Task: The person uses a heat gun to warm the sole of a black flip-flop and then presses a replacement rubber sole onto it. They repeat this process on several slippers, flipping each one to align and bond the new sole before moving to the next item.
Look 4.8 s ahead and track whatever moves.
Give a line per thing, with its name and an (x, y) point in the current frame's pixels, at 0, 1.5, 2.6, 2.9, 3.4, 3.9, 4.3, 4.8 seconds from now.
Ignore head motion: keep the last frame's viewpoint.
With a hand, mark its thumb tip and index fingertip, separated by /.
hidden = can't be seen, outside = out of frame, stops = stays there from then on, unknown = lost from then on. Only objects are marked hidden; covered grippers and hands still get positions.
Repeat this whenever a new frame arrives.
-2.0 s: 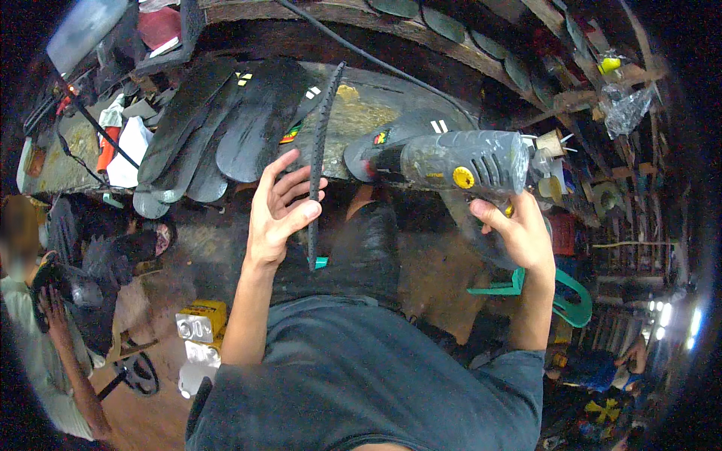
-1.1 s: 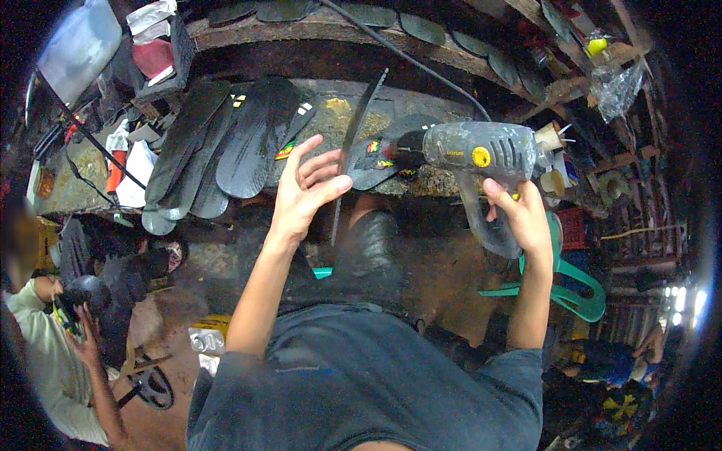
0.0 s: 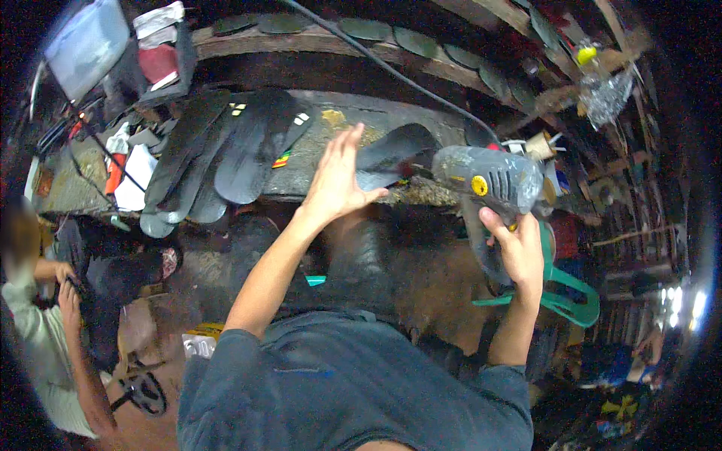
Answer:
grey heat gun: (483, 180) (502, 223) (521, 215) (527, 204) (495, 197) (490, 188) (499, 179) (491, 158)
black rubber sole: (390, 151) (237, 138) stops
black rubber sole: hidden hidden (382, 123) (389, 155) (378, 165) stops
black flip-flop with colorful straps: hidden hidden (387, 131) (392, 165) (382, 185) stops
left hand: (381, 192)/(359, 125) (445, 116)/(433, 102) (389, 129)/(373, 108) (379, 174)/(376, 137) (333, 212)/(319, 183) (324, 201)/(309, 183) (331, 197)/(310, 177) (335, 200)/(322, 175)
right hand: (482, 215)/(492, 207) (491, 255)/(504, 242) (511, 250)/(525, 243) (523, 243)/(531, 237) (494, 231)/(503, 227) (486, 217)/(496, 213) (495, 207)/(506, 204) (487, 183)/(496, 184)

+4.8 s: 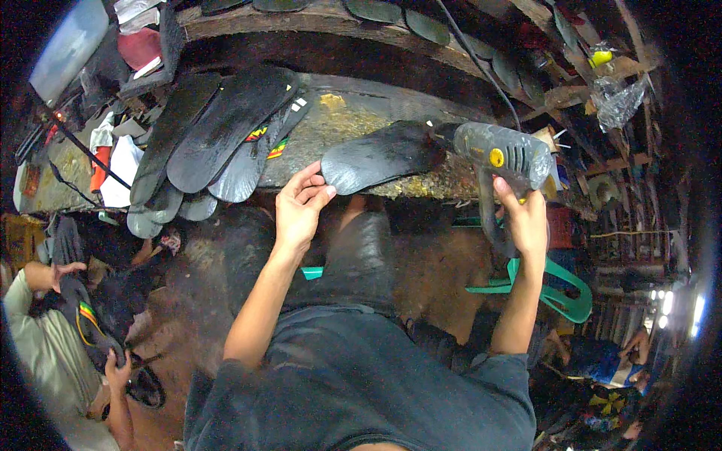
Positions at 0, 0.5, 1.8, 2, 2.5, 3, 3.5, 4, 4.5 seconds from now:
grey heat gun: (500, 154) (478, 147) (499, 178) (505, 181) (499, 186) (497, 190) (495, 190) (501, 159) (486, 153)
black rubber sole: (381, 156) (376, 156) (378, 156) (378, 156) (393, 151) (393, 146) (290, 131) (293, 192) (279, 195)
left hand: (333, 191)/(319, 164) (328, 186)/(321, 162) (310, 190)/(310, 179) (340, 209)/(332, 191) (383, 186)/(361, 135) (381, 178)/(365, 109) (285, 170)/(246, 120) (269, 232)/(293, 195) (260, 239)/(277, 195)
right hand: (495, 181)/(503, 181) (482, 176)/(483, 179) (499, 212)/(507, 205) (504, 212)/(512, 205) (497, 220)/(504, 215) (492, 224)/(498, 221) (491, 222)/(504, 213) (493, 187)/(509, 185) (482, 181)/(487, 179)

